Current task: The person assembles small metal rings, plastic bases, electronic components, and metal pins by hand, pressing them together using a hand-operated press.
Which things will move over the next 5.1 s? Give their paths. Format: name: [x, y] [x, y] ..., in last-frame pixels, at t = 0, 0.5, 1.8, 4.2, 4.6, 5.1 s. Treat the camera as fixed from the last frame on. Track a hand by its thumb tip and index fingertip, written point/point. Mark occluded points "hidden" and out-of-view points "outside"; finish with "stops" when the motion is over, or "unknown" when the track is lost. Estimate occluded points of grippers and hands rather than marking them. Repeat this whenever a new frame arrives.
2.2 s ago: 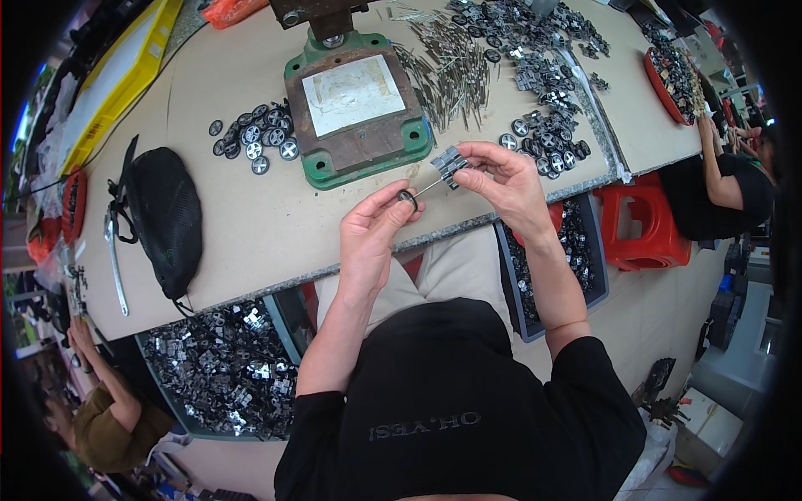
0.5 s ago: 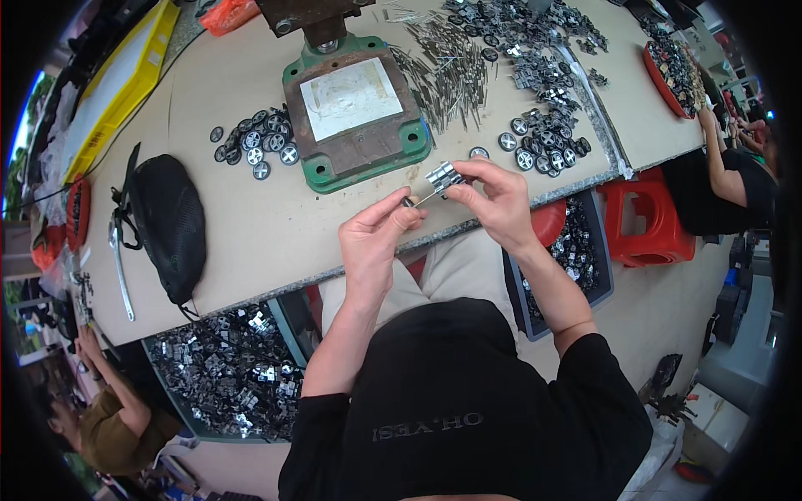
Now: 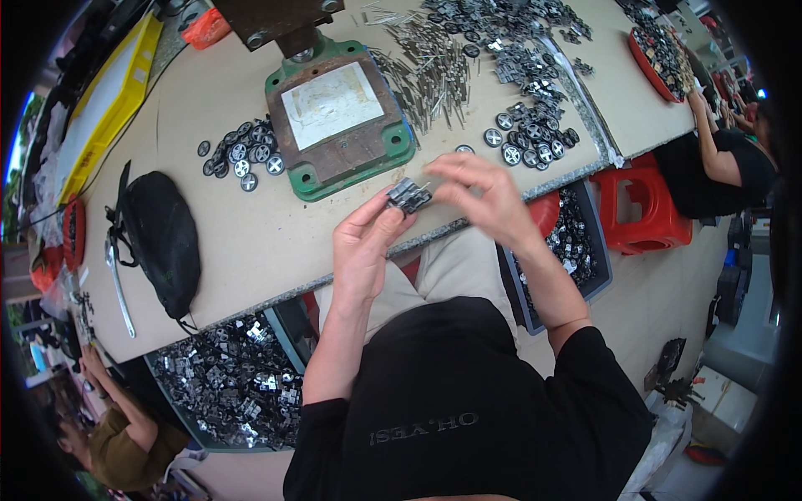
thin metal axle pin: [422, 188] [422, 186] [432, 202] hidden hidden hidden
small grey gearbox: [407, 197] [408, 196] [417, 208] [146, 295] hidden hidden
black and silver toy wheel: [465, 150] [440, 170] [443, 192] [149, 287] hidden hidden
black and silver toy wheel: [248, 182] [248, 182] [248, 182] [248, 182] [248, 182] [251, 164]
left hand: [395, 210]/[395, 186] [393, 209]/[399, 193] [407, 220]/[409, 194] [154, 309]/[139, 296] [206, 304]/[183, 286] [254, 185]/[244, 171]
right hand: [437, 197]/[429, 176] [449, 178]/[443, 162] [434, 214]/[434, 204] outside [468, 104]/[464, 97] [456, 103]/[450, 97]

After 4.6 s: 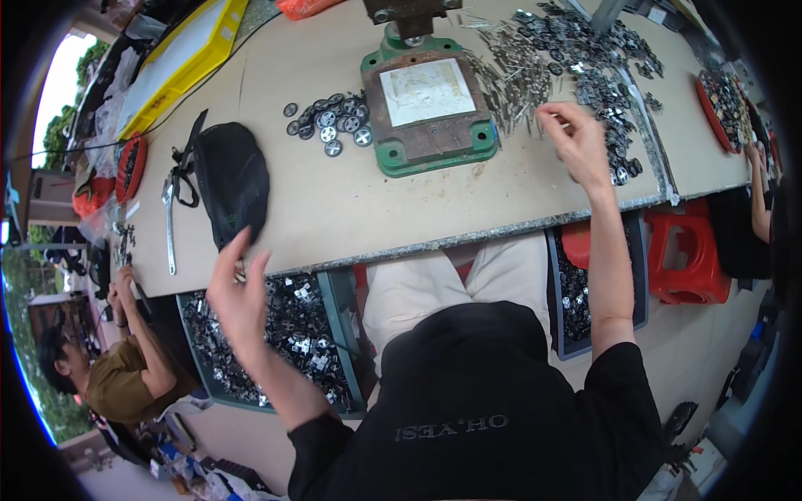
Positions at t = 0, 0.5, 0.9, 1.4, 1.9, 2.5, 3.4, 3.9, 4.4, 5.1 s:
black and silver toy wheel: [333, 148] [333, 135] [314, 157] [437, 183] [444, 189] [459, 186] stops
thin metal axle pin: hidden hidden hidden [452, 172] [452, 182] [462, 179] [471, 177] stops
small grey gearbox: hidden hidden hidden hidden hidden [585, 90] [497, 147] [514, 148] [504, 154] [496, 154]
left hand: [261, 258]/[242, 236] [329, 157]/[321, 142] [327, 156]/[317, 144] [421, 180]/[440, 165] [436, 188]/[448, 170] [439, 186]/[450, 169] [446, 187]/[456, 170] stops
right hand: [542, 115]/[539, 108] [531, 113]/[525, 107] [516, 110]/[518, 107] [469, 167]/[464, 159] [463, 184]/[458, 174] [588, 93]/[595, 82] [514, 155]/[509, 149] [522, 152]/[513, 133] [499, 173]/[504, 153] [486, 181]/[500, 135]

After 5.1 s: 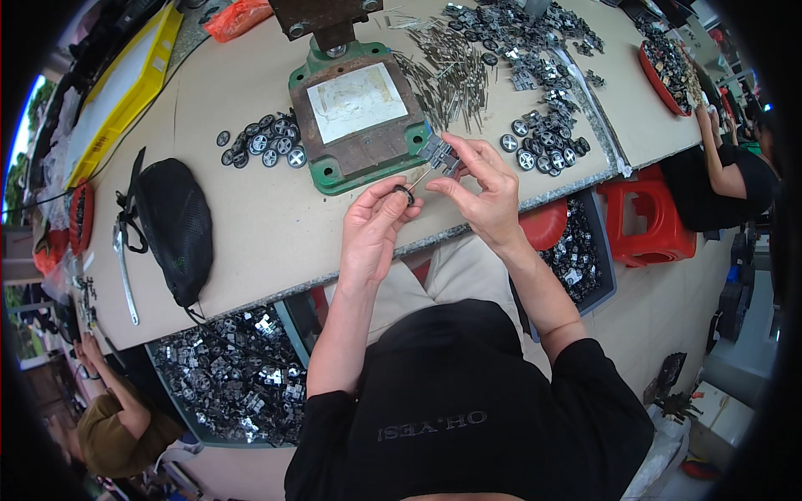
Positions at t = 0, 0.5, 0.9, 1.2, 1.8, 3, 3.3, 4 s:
thin metal axle pin: [420, 179] [424, 184] [426, 189] hidden hidden [441, 184] [443, 186] hidden
small grey gearbox: [441, 155] [443, 160] [438, 169] [424, 181] [419, 187] [430, 191] [432, 195] [423, 200]
black and silver toy wheel: [509, 143] [509, 143] [509, 143] [509, 143] [503, 140] [450, 174] [452, 178] [441, 188]
left hand: [397, 194]/[403, 178] [404, 200]/[407, 184] [406, 202]/[412, 188] [410, 197]/[406, 176] [397, 197]/[407, 182] [406, 196]/[421, 185] [415, 202]/[421, 190] [418, 208]/[416, 185]
right hand: [433, 184]/[443, 135] [437, 183]/[447, 137] [441, 180]/[437, 149] [433, 193]/[425, 168] [508, 142]/[506, 129] [460, 182]/[441, 158] [457, 189]/[446, 170] [441, 193]/[440, 184]

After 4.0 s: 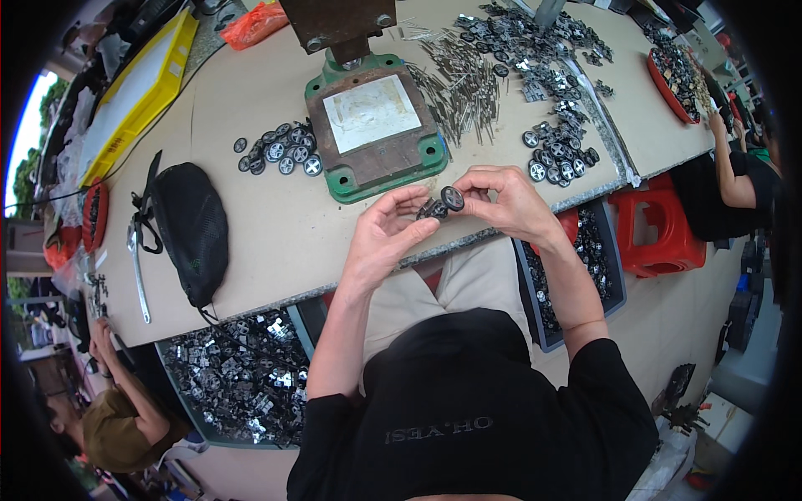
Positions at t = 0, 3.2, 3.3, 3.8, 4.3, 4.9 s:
small grey gearbox: [435, 209] [190, 310] [182, 372] hidden hidden hidden
black and silver toy wheel: [452, 198] [172, 316] hidden hidden hidden hidden
black and silver toy wheel: [241, 144] [241, 144] [241, 144] [241, 144] [264, 181] [383, 210]
left hand: [430, 217]/[429, 195] [203, 321]/[185, 308] [196, 380]/[175, 376] [234, 157]/[226, 153] [257, 171]/[266, 167] [379, 210]/[386, 187]
right hand: [453, 203]/[451, 194] [563, 40]/[545, 24] [538, 105]/[525, 91] [485, 174]/[481, 171] [488, 161]/[484, 157] [484, 110]/[491, 110]

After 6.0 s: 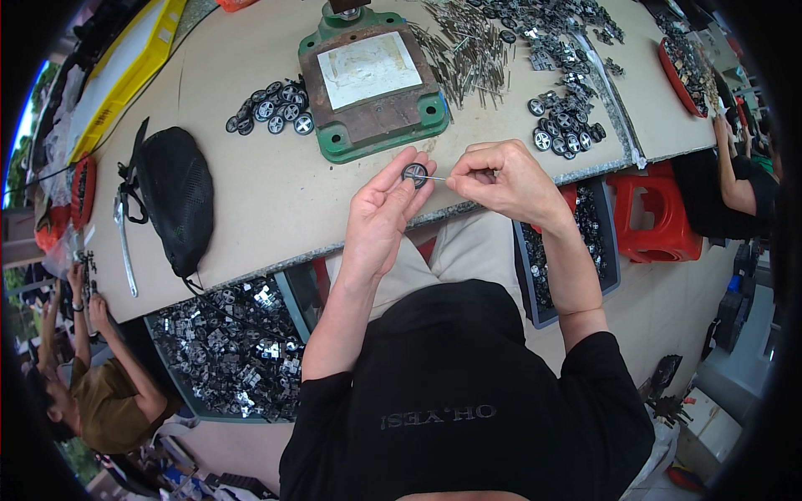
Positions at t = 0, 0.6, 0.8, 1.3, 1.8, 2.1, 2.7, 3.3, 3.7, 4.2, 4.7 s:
thin metal axle pin: [432, 178] [430, 178] [429, 174] [427, 167] [426, 160] [426, 156] [432, 159] [439, 162] [442, 168] stops
small grey gearbox: hidden hidden hidden hidden [541, 60] [530, 64] [482, 120] [460, 137] [463, 147] stops
left hand: [411, 179]/[413, 150] [415, 183]/[421, 155] [415, 189]/[423, 156] [423, 192]/[428, 159] [402, 176]/[410, 150] [402, 173]/[410, 149] [408, 179]/[417, 155] [412, 180]/[422, 158] [414, 182]/[420, 161] [418, 187]/[424, 164] [424, 187]/[426, 165]
right hand: [460, 183]/[461, 183] [449, 180]/[444, 168] [449, 178]/[443, 165] [452, 177]/[443, 174] [546, 55]/[549, 49] [526, 73]/[540, 63] [481, 138]/[487, 121] [469, 148]/[461, 126] [471, 160]/[466, 135] [468, 159]/[466, 129] [472, 160]/[466, 136]

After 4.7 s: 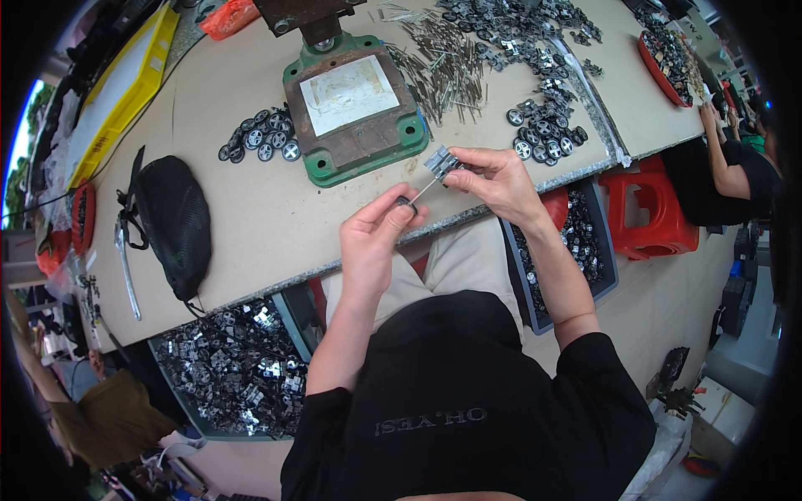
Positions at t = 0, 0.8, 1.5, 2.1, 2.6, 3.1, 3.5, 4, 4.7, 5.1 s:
black and silver toy wheel: [406, 204] hidden hidden hidden hidden [383, 195] [385, 195] [386, 195] hidden hidden
thin metal axle pin: [424, 189] hidden hidden hidden [406, 174] [409, 174] [411, 174] [413, 175] [434, 185] [430, 184]
small grey gearbox: [442, 163] [431, 175] [396, 186] [392, 186] [393, 186] [397, 185] [399, 186] [401, 186] [420, 191] [414, 191]
black and silver toy wheel: [480, 48] [480, 48] [480, 48] [480, 48] [480, 48] [480, 48] [480, 48] [467, 97] [446, 176] [439, 177]
small grey gearbox: hidden hidden hidden [493, 54] [496, 70] [500, 89] [503, 106] stops
left hand: [405, 207]/[406, 185] [421, 195]/[421, 172] [391, 196]/[396, 172] [374, 197]/[382, 173] stops
right hand: [449, 177]/[442, 154] [442, 186]/[435, 164] [412, 181]/[405, 173] [490, 62]/[500, 53] [494, 100]/[495, 88] [468, 103]/[471, 102] [481, 50]/[475, 38] [475, 101]/[457, 87] [456, 184]/[435, 161] [441, 173]/[436, 179]

